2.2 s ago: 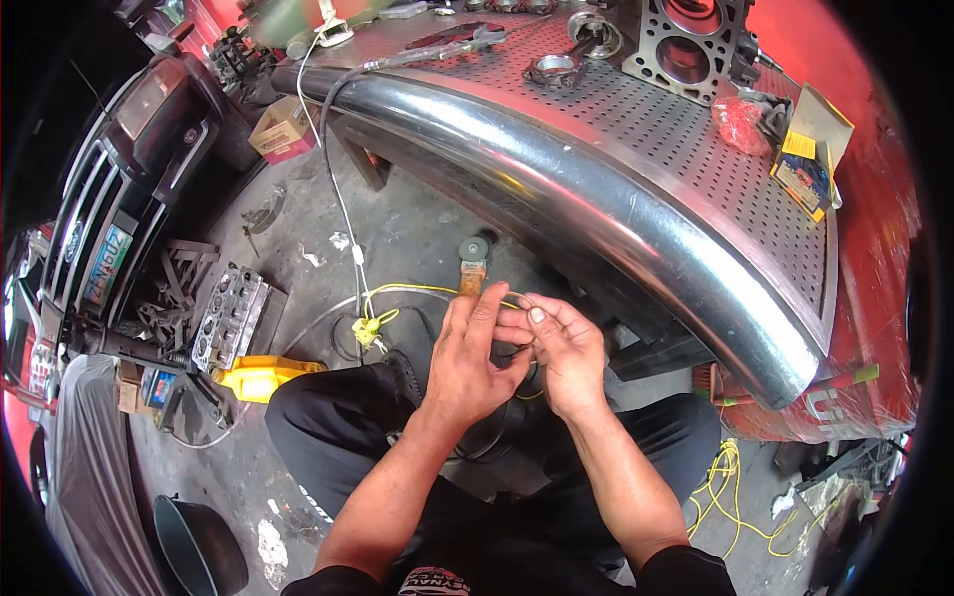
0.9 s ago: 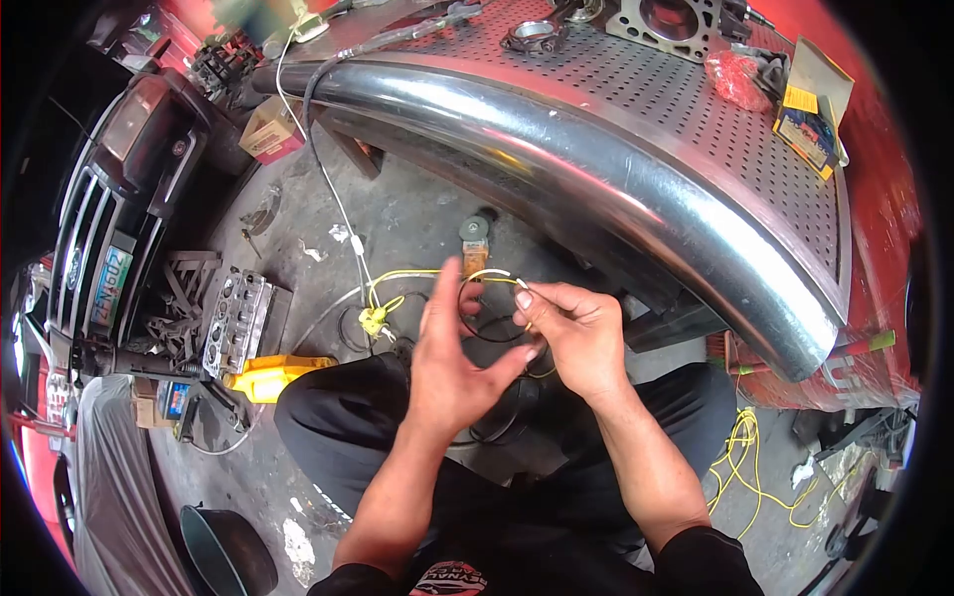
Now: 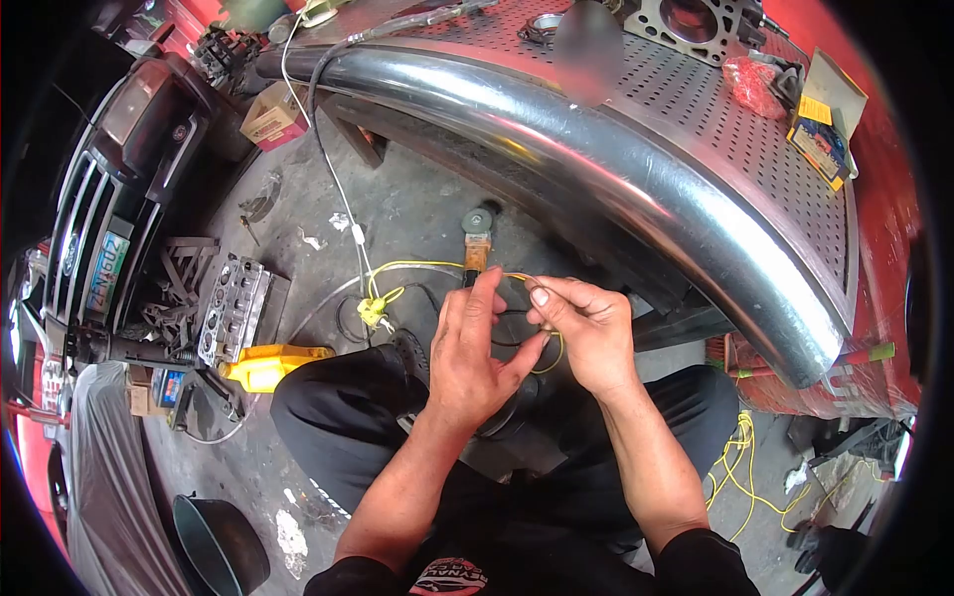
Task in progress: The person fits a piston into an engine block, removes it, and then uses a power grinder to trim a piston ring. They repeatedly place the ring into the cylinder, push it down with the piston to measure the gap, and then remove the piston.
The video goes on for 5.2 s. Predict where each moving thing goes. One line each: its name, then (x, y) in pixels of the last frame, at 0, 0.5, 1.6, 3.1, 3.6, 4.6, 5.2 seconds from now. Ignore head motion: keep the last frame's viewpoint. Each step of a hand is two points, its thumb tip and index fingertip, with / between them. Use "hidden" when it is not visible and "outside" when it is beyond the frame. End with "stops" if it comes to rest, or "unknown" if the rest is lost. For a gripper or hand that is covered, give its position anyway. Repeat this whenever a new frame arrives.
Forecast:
thin metal piston ring: (508, 307) (512, 309) outside hidden hidden hidden hidden
piston with connecting rod: (549, 25) (549, 25) (549, 25) (577, 11) outside outside hidden
left hand: (533, 339)/(498, 268) (532, 339)/(495, 270) outside (598, 29)/(550, 25) outside unknown
right hand: (535, 292)/(525, 282) (532, 297)/(525, 293) outside outside/(623, 19) unknown

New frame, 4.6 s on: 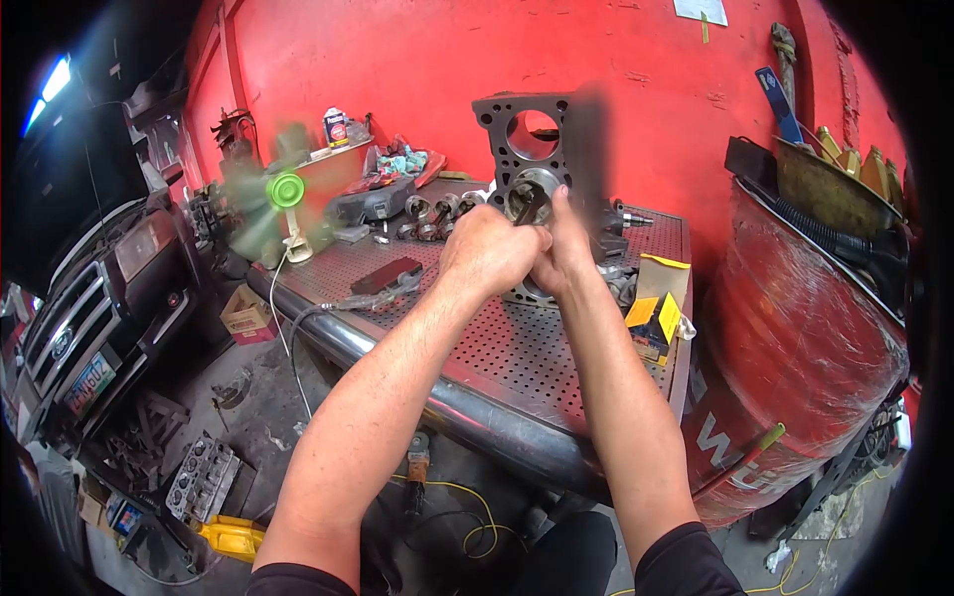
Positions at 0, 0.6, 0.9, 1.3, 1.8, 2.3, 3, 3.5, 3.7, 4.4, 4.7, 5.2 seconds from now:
thin metal piston ring: hidden hidden hidden hidden hidden hidden hidden (539, 193) (538, 191) (436, 328) (383, 402) (340, 494)
piston with connecting rod: (529, 209) (534, 195) (523, 220) (440, 289) (456, 285) stops
left hand: (538, 240)/(508, 250) (530, 229)/(509, 234) (513, 256)/(487, 262) (440, 313)/(422, 311) (441, 317)/(423, 291) (448, 285)/(454, 255) (519, 218)/(535, 193) (534, 226)/(542, 202) (534, 220)/(537, 210) (499, 237)/(504, 237) (355, 385)/(364, 395) (319, 496)/(301, 474)
right hand: (563, 186)/(529, 195) (566, 186)/(502, 209) (465, 346)/(477, 338) (451, 343)/(464, 340) (445, 347)/(456, 342) (430, 442)/(432, 440) (434, 434)/(434, 436) (440, 429)/(435, 429) (439, 428)/(432, 427) (444, 429)/(437, 429) (417, 404)/(423, 396) (359, 484)/(356, 466)

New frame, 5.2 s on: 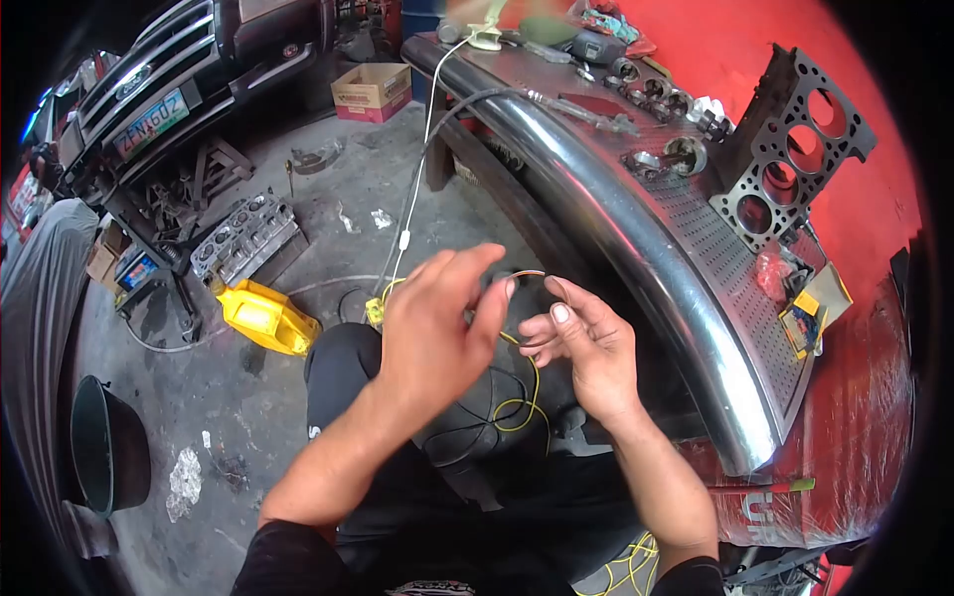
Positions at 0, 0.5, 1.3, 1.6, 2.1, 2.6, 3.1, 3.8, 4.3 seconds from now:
thin metal piston ring: (528, 308) (528, 313) (532, 327) (538, 314) (531, 322) stops
left hand: (510, 302)/(499, 259) (522, 336)/(520, 269) (516, 326)/(553, 316) (517, 316)/(523, 304) (534, 348)/(533, 292) (533, 350)/(536, 295) (532, 352)/(534, 297) (518, 316)/(532, 315) (532, 347)/(537, 286)
right hand: (557, 306)/(545, 281) (554, 305)/(539, 288) (553, 314)/(545, 305) (565, 312)/(559, 309) (553, 319)/(546, 311) (552, 319)/(544, 311) unknown

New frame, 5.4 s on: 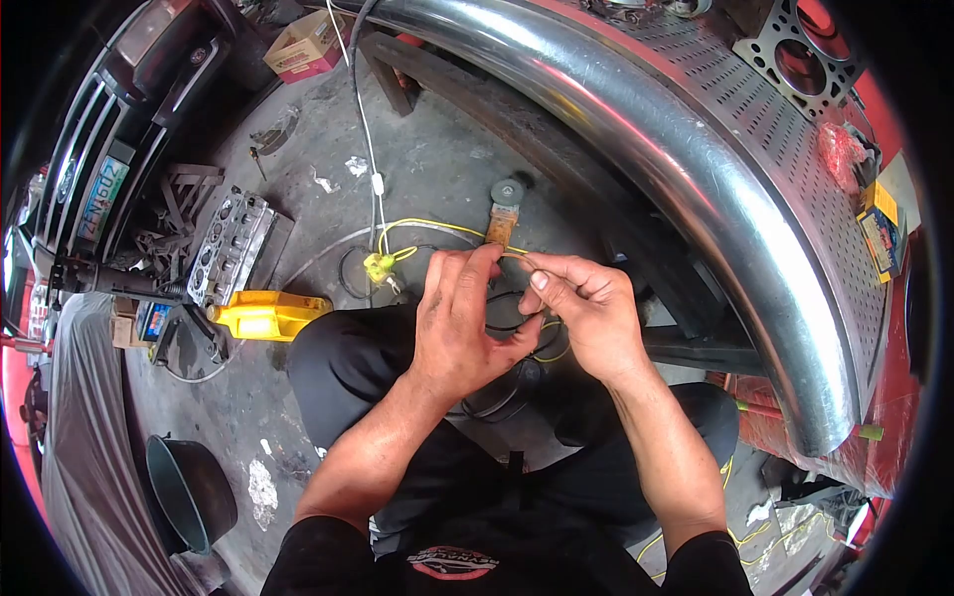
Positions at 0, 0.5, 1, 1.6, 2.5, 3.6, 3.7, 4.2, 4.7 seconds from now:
thin metal piston ring: (505, 291) (508, 295) (507, 296) (506, 278) (514, 281) (523, 284) (531, 290) (527, 294) (536, 308)
left hand: (522, 312)/(500, 244) (520, 314)/(502, 249) (523, 314)/(503, 250) (493, 287)/(489, 255) (522, 332)/(542, 292) (490, 297)/(488, 263) (489, 293)/(480, 265) (501, 243)/(479, 238) (513, 246)/(501, 257)
right hand: (535, 276)/(518, 261) (535, 279)/(519, 266) (534, 281)/(519, 266) (546, 267)/(532, 249) (558, 276)/(540, 257) (552, 270)/(542, 255) (556, 270)/(550, 260) (548, 292)/(538, 281) (521, 290)/(547, 283)

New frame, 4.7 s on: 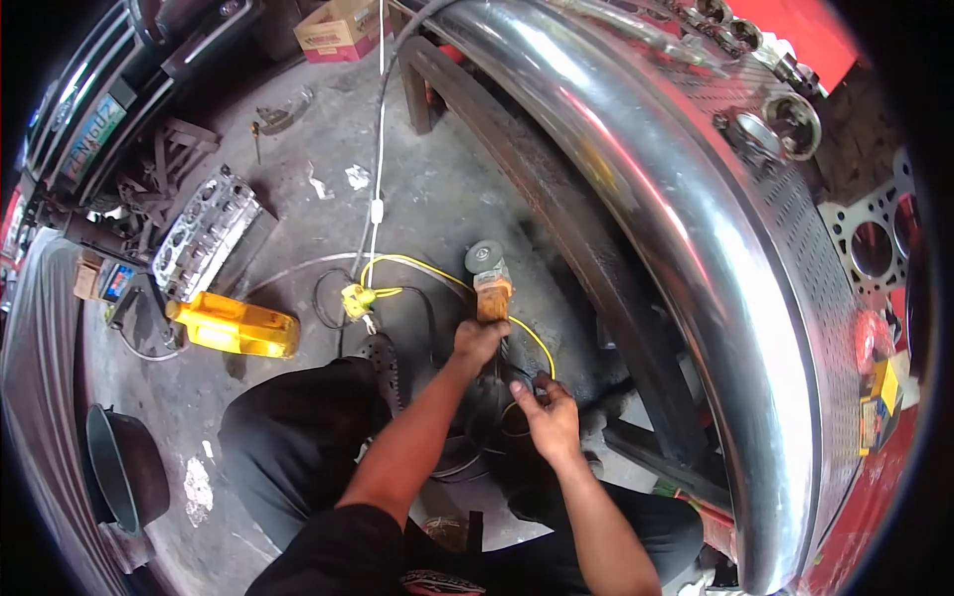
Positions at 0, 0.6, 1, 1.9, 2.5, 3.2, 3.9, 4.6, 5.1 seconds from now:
thin metal piston ring: (525, 405) (522, 447) (519, 485) (567, 430) (604, 381) (620, 376) stops
orange and black angle grinder: (492, 302) (421, 356) (399, 321) (391, 336) (474, 416) (510, 422) stops
left hand: (513, 328)/(495, 332) (417, 440)/(501, 370) (438, 378)/(457, 345) (424, 380)/(445, 354) (518, 483)/(507, 439) (546, 481)/(535, 440) stops
right hand: (515, 388)/(540, 378) (444, 514)/(442, 448) (510, 471)/(493, 442) (541, 434)/(547, 395) (644, 367)/(633, 360) (634, 364)/(625, 358) (628, 365)/(624, 362) stops

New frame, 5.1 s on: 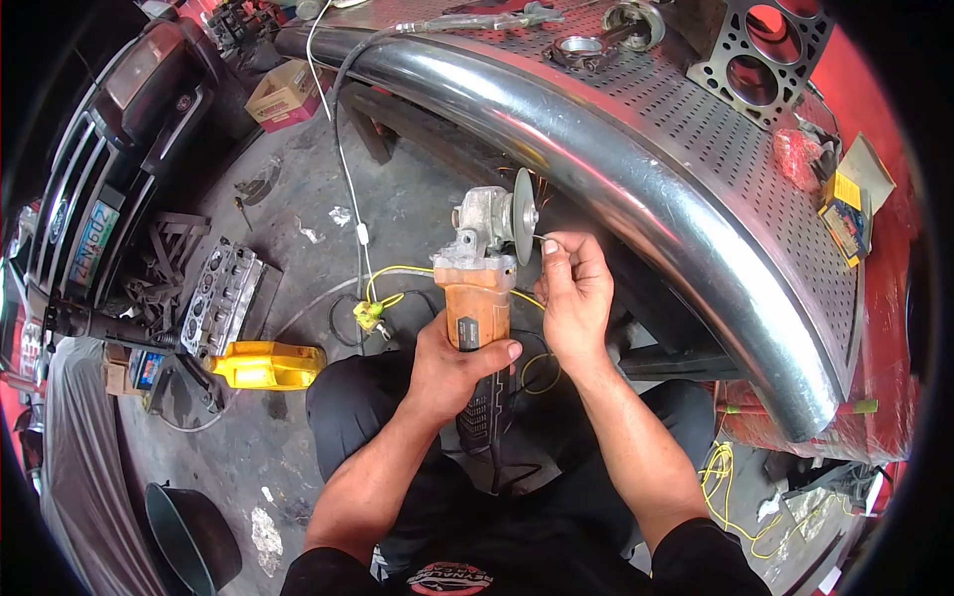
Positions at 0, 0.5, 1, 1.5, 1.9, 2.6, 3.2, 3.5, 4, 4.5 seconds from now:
thin metal piston ring: (547, 256) (547, 255) (546, 256) (545, 256) (546, 257) (545, 256) (544, 256) (540, 260) (520, 282) (503, 363)
orange and black angle grinder: (479, 311) (477, 312) (470, 311) (475, 312) (476, 314) (477, 313) (476, 313) (469, 311) (379, 297) (345, 312)
left hand: (518, 344)/(500, 323) (517, 345)/(501, 324) (511, 342)/(495, 322) (514, 344)/(498, 323) (515, 346)/(499, 324) (516, 344)/(500, 323) (515, 348)/(498, 325) (509, 346)/(492, 323) (409, 314)/(419, 298) (340, 306)/(373, 288)

